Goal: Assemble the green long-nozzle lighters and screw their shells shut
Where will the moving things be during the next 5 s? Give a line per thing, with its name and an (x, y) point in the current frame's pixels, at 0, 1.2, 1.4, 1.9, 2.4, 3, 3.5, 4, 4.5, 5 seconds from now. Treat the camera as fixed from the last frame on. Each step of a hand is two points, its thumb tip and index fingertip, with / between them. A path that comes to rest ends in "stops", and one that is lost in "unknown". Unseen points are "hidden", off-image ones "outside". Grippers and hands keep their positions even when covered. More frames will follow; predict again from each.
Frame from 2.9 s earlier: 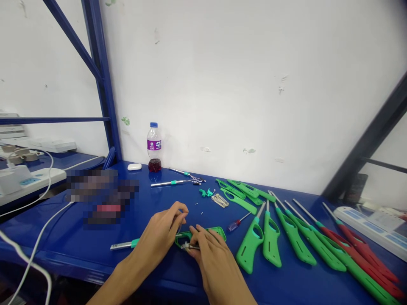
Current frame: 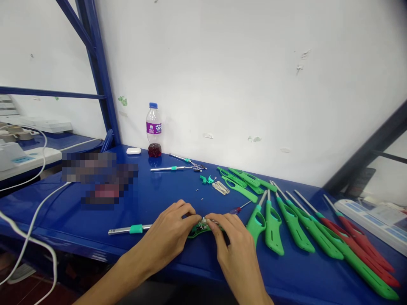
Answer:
left hand: (190, 219)/(203, 223) (195, 215)/(202, 218) (196, 216)/(200, 221) (195, 216)/(201, 222) (195, 217)/(201, 222) (171, 224)/(180, 221) (170, 222)/(175, 228) (173, 222)/(176, 231) (174, 223)/(176, 237) (164, 217)/(168, 231)

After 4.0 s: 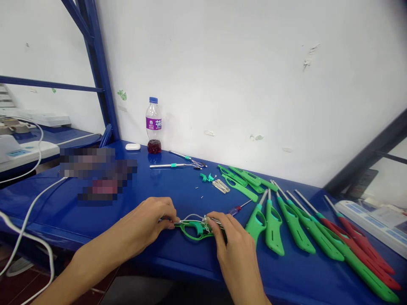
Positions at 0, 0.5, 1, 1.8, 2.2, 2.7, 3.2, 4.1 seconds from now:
left hand: (171, 220)/(175, 229) (173, 220)/(175, 235) (162, 214)/(167, 228) (179, 219)/(185, 226) (178, 218)/(183, 228) (176, 216)/(179, 229) (172, 217)/(186, 227) (189, 232)/(202, 231)
right hand: (213, 219)/(206, 220) (207, 222)/(205, 220) (212, 220)/(205, 219) (206, 224)/(202, 227) (207, 223)/(203, 226) (207, 226)/(202, 230) (208, 226)/(198, 224) (208, 229)/(200, 222)

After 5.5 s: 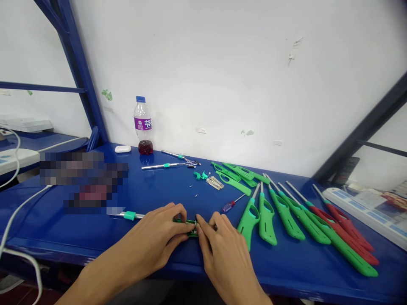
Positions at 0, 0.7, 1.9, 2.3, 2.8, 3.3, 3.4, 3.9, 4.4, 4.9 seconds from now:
green long-nozzle lighter: (188, 228) (177, 226) stops
green lighter shell cover: (233, 183) (233, 179) (250, 175) (245, 187) (196, 219) (189, 225) (189, 225) (190, 226) stops
left hand: (184, 229)/(196, 234) (164, 201)/(178, 184) (159, 193)/(164, 178) (161, 200)/(168, 190) (161, 199)/(170, 175) (159, 217)/(168, 216) (158, 218)/(166, 217) (160, 218)/(167, 218) (161, 218)/(166, 217) (162, 217)/(164, 224)
right hand: (200, 228)/(195, 217) (237, 173)/(237, 176) (255, 173)/(229, 174) (251, 182)/(230, 189) (207, 226)/(205, 214) (198, 230)/(198, 228) (197, 230)/(198, 229) (198, 232)/(198, 227) stops

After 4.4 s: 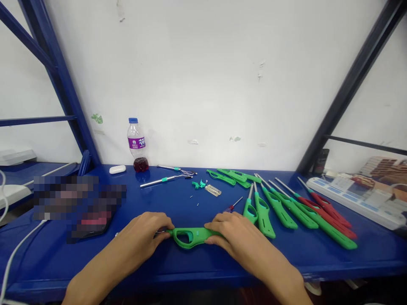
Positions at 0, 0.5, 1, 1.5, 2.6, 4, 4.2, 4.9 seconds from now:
green long-nozzle lighter: (184, 239) (185, 239) (187, 240) (202, 213) (204, 219) (170, 215) (174, 215) (174, 220)
green lighter shell cover: (198, 235) (199, 236) (201, 238) (214, 213) (218, 219) (186, 214) (188, 216) hidden
small red-handled screwdriver: (231, 208) (231, 208) (231, 208) (231, 208) (231, 208) (231, 208) (234, 207) (228, 197)
left hand: (167, 233)/(172, 232) (169, 231)/(171, 239) (168, 232)/(173, 238) (160, 215)/(160, 185) (184, 215)/(194, 206) (169, 216)/(173, 218) (169, 215)/(172, 218) (171, 221)/(180, 206)
right hand: (206, 239)/(203, 233) (206, 240)/(206, 233) (202, 249)/(200, 227) (215, 221)/(213, 212) (217, 230)/(210, 212) (241, 193)/(237, 192) (229, 211)/(224, 204) (226, 189)/(215, 191)

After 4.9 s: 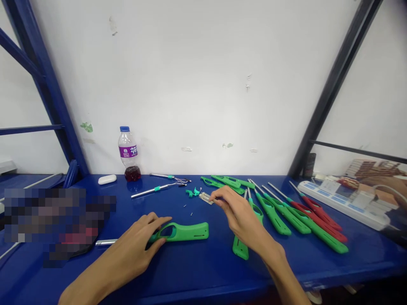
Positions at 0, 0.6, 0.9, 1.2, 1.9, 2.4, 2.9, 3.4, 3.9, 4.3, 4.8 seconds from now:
small red-handled screwdriver: (221, 206) (218, 200) (218, 201) (197, 207) (214, 206) (237, 205) (219, 212) (225, 214) (229, 213) (229, 214) (224, 217)
tiny silver screw: (191, 213) (192, 214) (192, 213) (184, 214) (175, 221) hidden hidden hidden hidden (195, 241) (195, 239)
left hand: (163, 234)/(173, 217) (172, 232)/(182, 222) (173, 232)/(182, 221) (177, 220)/(186, 215) (176, 220)/(176, 230) (186, 235)/(182, 243) (182, 226)/(178, 238) (183, 227)/(176, 248) (195, 235)/(181, 253) (195, 237)/(194, 239) (195, 233)/(193, 249)
right hand: (219, 198)/(208, 200) (194, 215)/(193, 214) (192, 211)/(194, 214) (183, 217)/(186, 219) (197, 187)/(187, 194) (225, 194)/(225, 194) (211, 202)/(206, 200) (223, 199)/(217, 199) (223, 201)/(217, 200) (221, 201)/(216, 201) (223, 203)/(218, 204)

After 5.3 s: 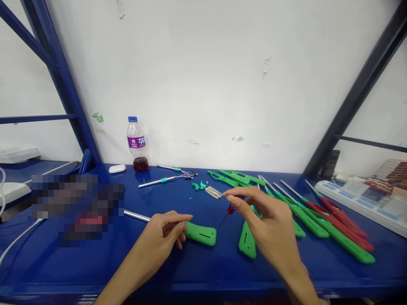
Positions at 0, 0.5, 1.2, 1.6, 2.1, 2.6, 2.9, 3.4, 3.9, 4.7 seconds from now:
small red-handled screwdriver: (230, 210) (225, 212) (223, 211) (220, 208) (226, 206) (224, 207) (223, 211) (224, 213) (228, 205) (225, 202)
tiny silver screw: (199, 232) (199, 230) (202, 231) (204, 231) (214, 232) (214, 232) (222, 234) (225, 237) (221, 226) (220, 224)
left hand: (192, 222)/(195, 229) (200, 229)/(202, 234) (203, 233)/(207, 237) (204, 233)/(208, 229) (213, 229)/(217, 231) (211, 231)/(215, 230) (197, 240)/(204, 226) (192, 239)/(203, 224) (192, 232)/(199, 222) (192, 231)/(199, 221)
right hand: (231, 196)/(225, 198) (234, 195)/(230, 198) (230, 197)/(223, 197) (225, 203)/(215, 184) (226, 200)/(213, 183) (223, 203)/(209, 185) (225, 204)/(208, 191) (220, 203)/(207, 195) (224, 194)/(218, 184) (224, 194)/(215, 185)

